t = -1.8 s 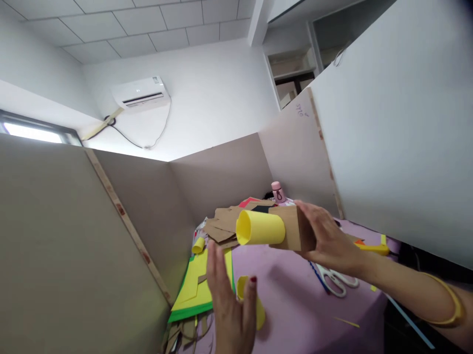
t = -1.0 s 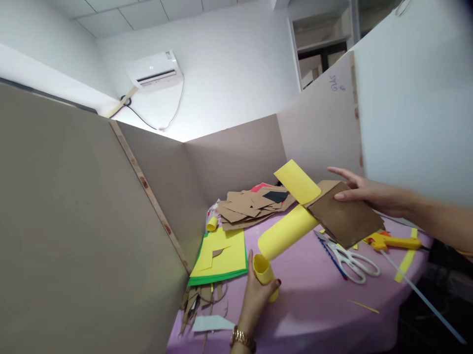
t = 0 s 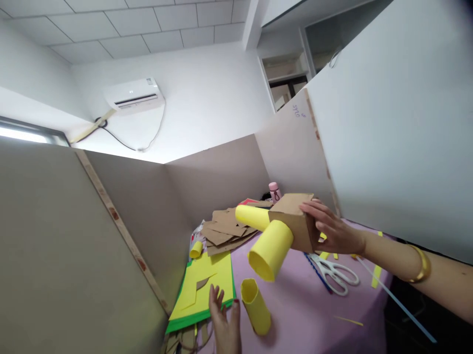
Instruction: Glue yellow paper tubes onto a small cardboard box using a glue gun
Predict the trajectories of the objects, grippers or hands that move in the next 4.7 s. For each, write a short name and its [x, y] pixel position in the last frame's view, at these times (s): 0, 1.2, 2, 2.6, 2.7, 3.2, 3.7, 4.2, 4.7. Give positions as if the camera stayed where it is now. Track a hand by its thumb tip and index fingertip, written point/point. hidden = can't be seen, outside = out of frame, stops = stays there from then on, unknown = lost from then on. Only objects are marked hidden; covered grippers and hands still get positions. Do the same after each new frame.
cardboard box with yellow tubes attached: [288, 224] [284, 251] [272, 230] [285, 250] [285, 255] [283, 265] stops
left hand: [229, 295]/[211, 285] [271, 220]/[251, 199] [277, 234]/[247, 195] [225, 284]/[207, 268] [244, 306]/[224, 294] [267, 311]/[247, 287] [255, 312]/[246, 289] [256, 304]/[241, 287] [259, 308]/[244, 289]
right hand: [308, 239]/[317, 229] [330, 291]/[327, 299] [305, 249]/[308, 192] [302, 262]/[308, 217] [302, 268]/[308, 221] [302, 276]/[303, 227] [302, 281]/[303, 229] [301, 282]/[301, 229] [306, 280]/[303, 228]

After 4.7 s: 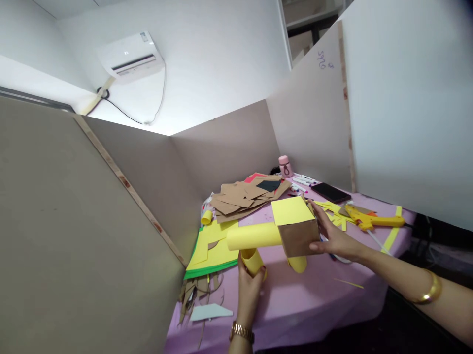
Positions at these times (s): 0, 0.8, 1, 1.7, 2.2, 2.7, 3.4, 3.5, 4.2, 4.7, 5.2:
left hand: [262, 266]/[248, 251] [252, 262]/[222, 248] [249, 258]/[234, 245] [249, 262]/[240, 253] [248, 261]/[240, 251] [248, 259]/[243, 249] [250, 260]/[244, 249] [250, 260]/[244, 249] [251, 259]/[247, 250] [256, 257]/[238, 245] unknown
right hand: [309, 246]/[311, 199] [306, 244]/[310, 200] [305, 243]/[308, 201] [306, 242]/[308, 200] [305, 246]/[312, 209] [306, 259]/[296, 230] [311, 249]/[308, 218] [310, 247]/[309, 216] [307, 235]/[303, 211] stops

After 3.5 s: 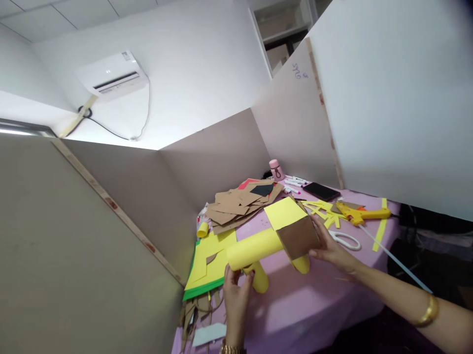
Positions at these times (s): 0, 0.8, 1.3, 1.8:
right hand: [308, 250]/[304, 218] [304, 239]/[298, 214] stops

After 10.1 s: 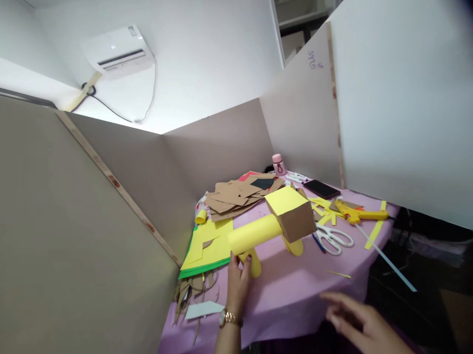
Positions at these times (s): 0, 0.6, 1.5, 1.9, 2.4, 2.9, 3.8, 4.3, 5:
left hand: [248, 255]/[242, 243] [249, 251]/[240, 241] [253, 249]/[243, 238] [254, 248]/[245, 238] [252, 248]/[243, 236] [253, 248]/[244, 236] [253, 247]/[241, 234] [253, 252]/[244, 242] [248, 258]/[250, 249]
right hand: [331, 316]/[317, 301] [314, 231]/[317, 209] [386, 234]/[360, 183] [393, 239]/[364, 192] [376, 245]/[350, 199] [388, 197]/[381, 184] [415, 199]/[410, 192] [312, 221]/[311, 185] [304, 228]/[297, 200]

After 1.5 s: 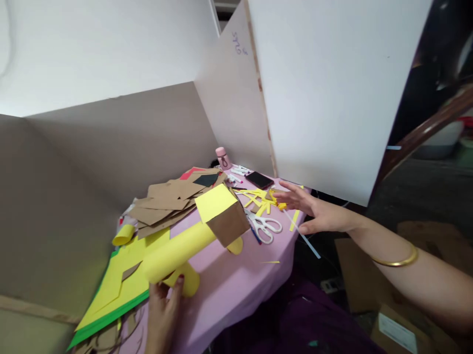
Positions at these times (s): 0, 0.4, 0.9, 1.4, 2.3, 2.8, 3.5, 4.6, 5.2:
cardboard box with yellow tubes attached: [211, 225] [211, 225] [211, 225] [211, 225] [211, 225] [217, 227] [225, 227] [233, 220] [232, 222]
left hand: [182, 276]/[171, 265] [184, 275]/[174, 263] [182, 275]/[171, 261] [182, 276]/[171, 261] [182, 274]/[169, 260] [182, 281]/[173, 269] [174, 293]/[179, 277] [184, 291]/[175, 274] [181, 296]/[174, 274]
right hand: [298, 233]/[279, 183] [303, 234]/[284, 190] [292, 243]/[274, 199] [299, 195]/[295, 181] [316, 194]/[313, 187] [242, 229]/[242, 187] [237, 237]/[231, 205] [241, 233]/[237, 205] [241, 235]/[234, 210]

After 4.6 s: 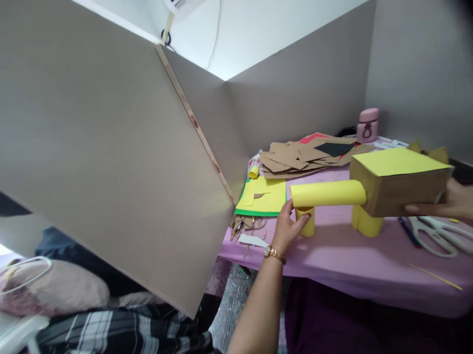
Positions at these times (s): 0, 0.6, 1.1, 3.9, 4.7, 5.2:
cardboard box with yellow tubes attached: [381, 186] [378, 187] [368, 184] [366, 177] stops
left hand: [309, 216]/[302, 201] [305, 218]/[302, 201] [299, 212]/[300, 203] [299, 208]/[291, 202] [301, 208]/[296, 197] [297, 204]/[296, 198]
right hand: [400, 202]/[397, 171] [395, 204]/[389, 175] [390, 202]/[391, 166] outside outside [457, 189]/[466, 194]

